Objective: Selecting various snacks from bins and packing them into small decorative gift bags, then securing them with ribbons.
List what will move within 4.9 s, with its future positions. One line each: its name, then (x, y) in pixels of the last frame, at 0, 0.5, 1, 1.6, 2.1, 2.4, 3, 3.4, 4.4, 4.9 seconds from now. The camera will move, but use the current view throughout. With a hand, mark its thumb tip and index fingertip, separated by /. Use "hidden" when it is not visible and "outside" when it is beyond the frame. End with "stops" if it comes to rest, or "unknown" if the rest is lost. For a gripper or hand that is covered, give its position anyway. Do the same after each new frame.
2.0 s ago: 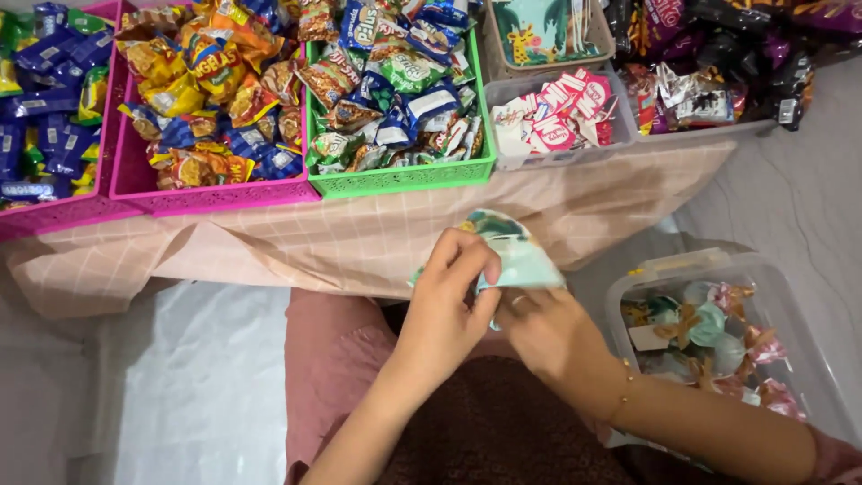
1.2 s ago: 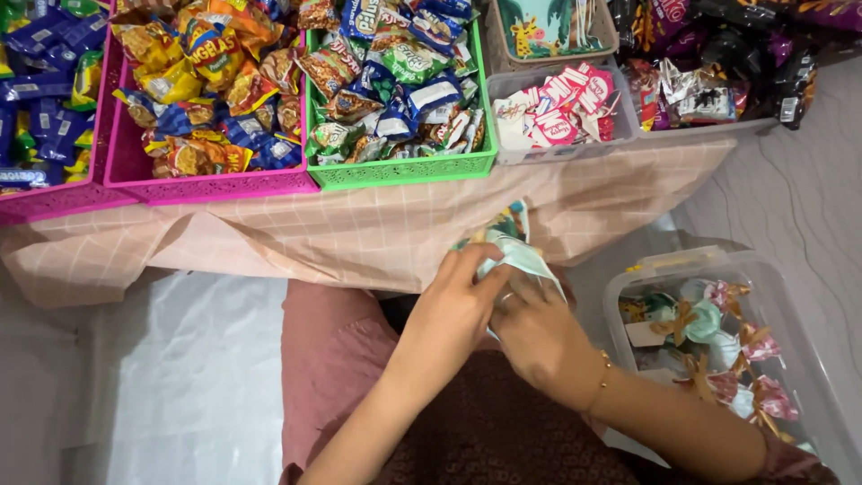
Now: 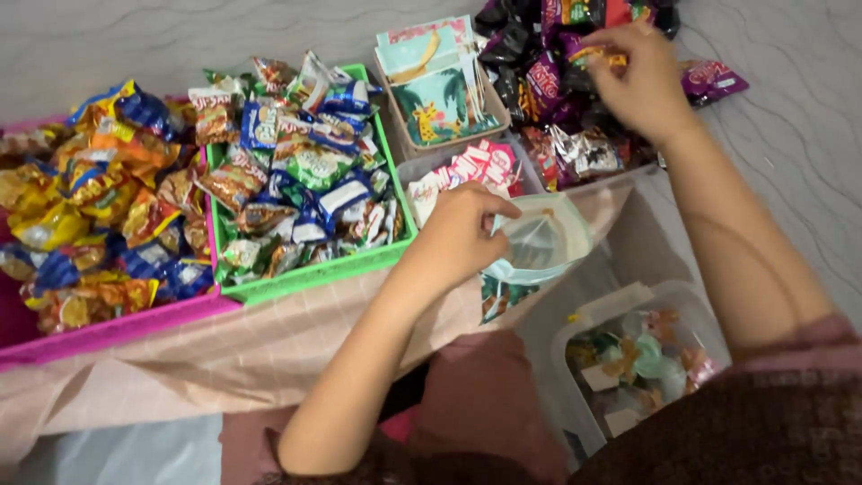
mint giraffe-print drawstring gift bag: (536, 249) (533, 231) (531, 248) (532, 348) (473, 359) (463, 359) (456, 373) (416, 386) (467, 364) (409, 432)
purple and black snack packet: (593, 13) (574, 14) (652, 56) (593, 391) (518, 417) (509, 416) (511, 423) (514, 464) (521, 414) (491, 433)
left hand: (493, 242)/(517, 217) (505, 233)/(522, 212) (494, 254)/(509, 229) (509, 394)/(534, 340) (446, 429)/(478, 382) (444, 426)/(468, 378) (448, 434)/(474, 393) (480, 463)/(518, 405) (480, 430)/(465, 419) (471, 434)/(471, 429)
right hand: (595, 63)/(589, 47) (579, 16)/outside (655, 92)/(700, 56) (646, 430)/(632, 386) (573, 441)/(542, 417) (560, 445)/(522, 421) (568, 455)/(531, 430) outside/(513, 461) (501, 418)/(521, 391) (475, 436)/(470, 415)

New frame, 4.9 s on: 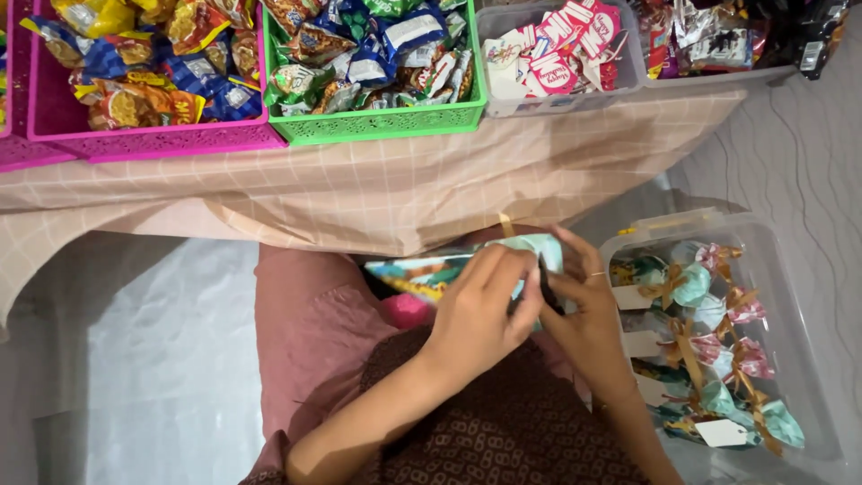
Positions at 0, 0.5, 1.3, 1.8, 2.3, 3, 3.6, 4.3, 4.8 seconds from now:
mint giraffe-print drawstring gift bag: (465, 269) (508, 228) (514, 256) (541, 258) (490, 285) (250, 136) (240, 132) (240, 188) (221, 220)
purple and black snack packet: (545, 286) hidden hidden hidden (466, 268) (228, 132) (215, 143) hidden hidden
brown and white snack packet: (294, 11) (294, 11) (294, 11) (294, 11) (294, 11) outside outside (294, 207) (290, 236)
left hand: (540, 269)/(538, 267) (579, 313)/(548, 301) (538, 296)/(525, 299) (505, 302)/(513, 272) (445, 284)/(461, 253) (206, 149)/(226, 117) (211, 159)/(222, 121) (214, 235)/(215, 177) (199, 269)/(200, 206)
right hand: (523, 291)/(523, 270) (517, 319)/(522, 313) (541, 286)/(541, 269) (533, 295)/(546, 269) (522, 310)/(494, 282) outside outside (303, 208)/(289, 214) (293, 237)/(286, 239)

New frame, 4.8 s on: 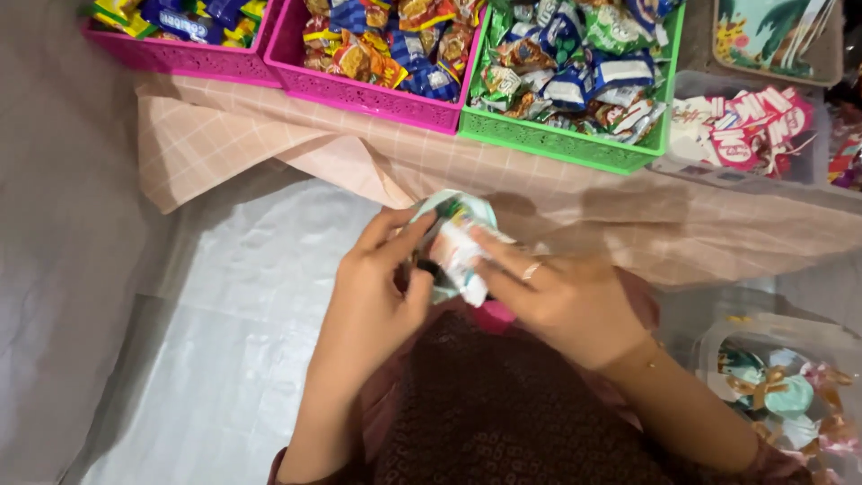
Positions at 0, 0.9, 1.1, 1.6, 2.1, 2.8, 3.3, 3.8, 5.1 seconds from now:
mint giraffe-print drawstring gift bag: (451, 236) (406, 246) (360, 200) (323, 132) (353, 151) (397, 198) (418, 223) (420, 222) (225, 176)
purple and black snack packet: hidden (408, 243) (355, 198) (313, 129) (338, 148) hidden hidden hidden hidden
brown and white snack packet: (458, 256) (376, 243) (323, 197) hidden hidden hidden hidden hidden hidden
yellow snack packet: outside outside outside outside outside (465, 224) (442, 224) (416, 223) (208, 179)
left hand: (417, 273)/(437, 218) (376, 262)/(402, 207) (309, 216)/(332, 153) (285, 152)/(303, 101) (320, 177)/(328, 118) (440, 260)/(457, 197) (464, 280)/(491, 211) (399, 264)/(402, 193) (205, 209)/(196, 145)
right hand: (499, 270)/(488, 268) (425, 258)/(410, 254) (384, 95)/(380, 78) outside outside (447, 227)/(454, 187) (469, 271)/(462, 257) (417, 248)/(438, 262) outside

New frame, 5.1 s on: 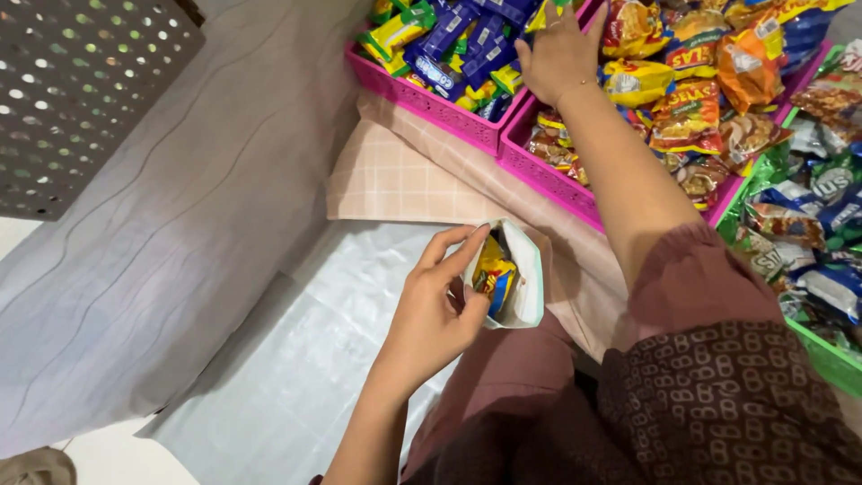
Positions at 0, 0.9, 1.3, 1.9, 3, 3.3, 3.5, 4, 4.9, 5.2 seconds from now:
mint giraffe-print drawstring gift bag: (509, 276) (618, 366) (697, 435) outside outside outside outside outside outside outside
yellow snack packet: (493, 273) hidden hidden outside outside outside outside outside hidden hidden
small yellow and green candy packet: (545, 16) (712, 454) outside hidden outside outside outside outside hidden hidden
left hand: (474, 298)/(495, 235) (588, 389)/(620, 311) outside/(804, 449) outside outside outside outside outside outside outside
right hand: (520, 40)/(545, 38) (606, 379)/(636, 361) outside/(729, 453) outside outside outside outside outside outside outside

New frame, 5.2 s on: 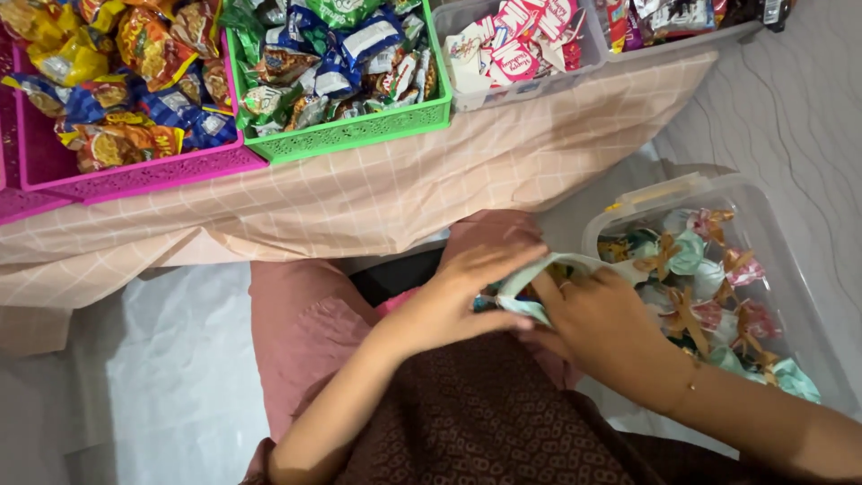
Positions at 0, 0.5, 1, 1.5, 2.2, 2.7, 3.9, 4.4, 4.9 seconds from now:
mint giraffe-print drawstring gift bag: (545, 280) (547, 289) (547, 272) (545, 266) (542, 254) (542, 263) (525, 260) stops
left hand: (528, 339)/(546, 249) (505, 298)/(528, 275) (504, 271)/(516, 262) (502, 266)/(506, 271) (499, 273)/(470, 220) (542, 318)/(543, 351) (537, 269)/(548, 289) (537, 275)/(539, 283) (549, 275)/(544, 296)
right hand: (525, 332)/(541, 272) (538, 333)/(546, 303) (563, 331)/(588, 306) (545, 316)/(552, 310) (554, 315)/(543, 312) (560, 320)/(550, 331) (532, 382)/(541, 406) (519, 382)/(535, 403) (559, 251)/(560, 251)

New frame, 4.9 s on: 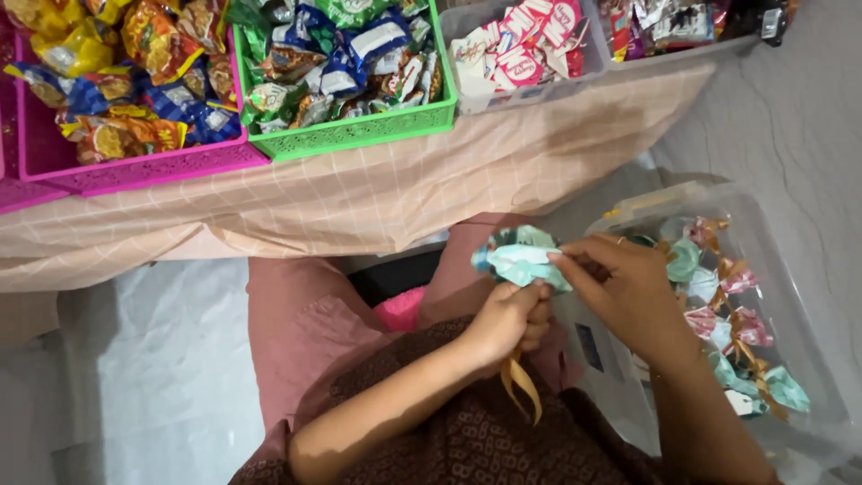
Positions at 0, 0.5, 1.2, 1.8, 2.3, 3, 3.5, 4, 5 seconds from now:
mint giraffe-print drawstring gift bag: (523, 261) (530, 255) (524, 243) (533, 242) (453, 173) (424, 161) (413, 169) (411, 188) (442, 187)
white paper gift tag: hidden hidden hidden hidden hidden (473, 67) (519, 84) (492, 265) (479, 266)
left hand: (546, 279)/(541, 300) (548, 314)/(554, 335) (518, 260)/(533, 277) (532, 265)/(553, 276) (468, 195)/(487, 193) (446, 178)/(472, 179) (441, 183)/(472, 182) (458, 200)/(486, 203) (464, 224)/(479, 263)
right hand: (558, 256)/(558, 256) (551, 310)/(528, 291) (525, 339)/(530, 357) (533, 351)/(542, 376) (559, 159)/(565, 167) (471, 66)/(480, 61) (544, 74)/(557, 46) (483, 231)/(502, 200) (491, 249)/(499, 234)

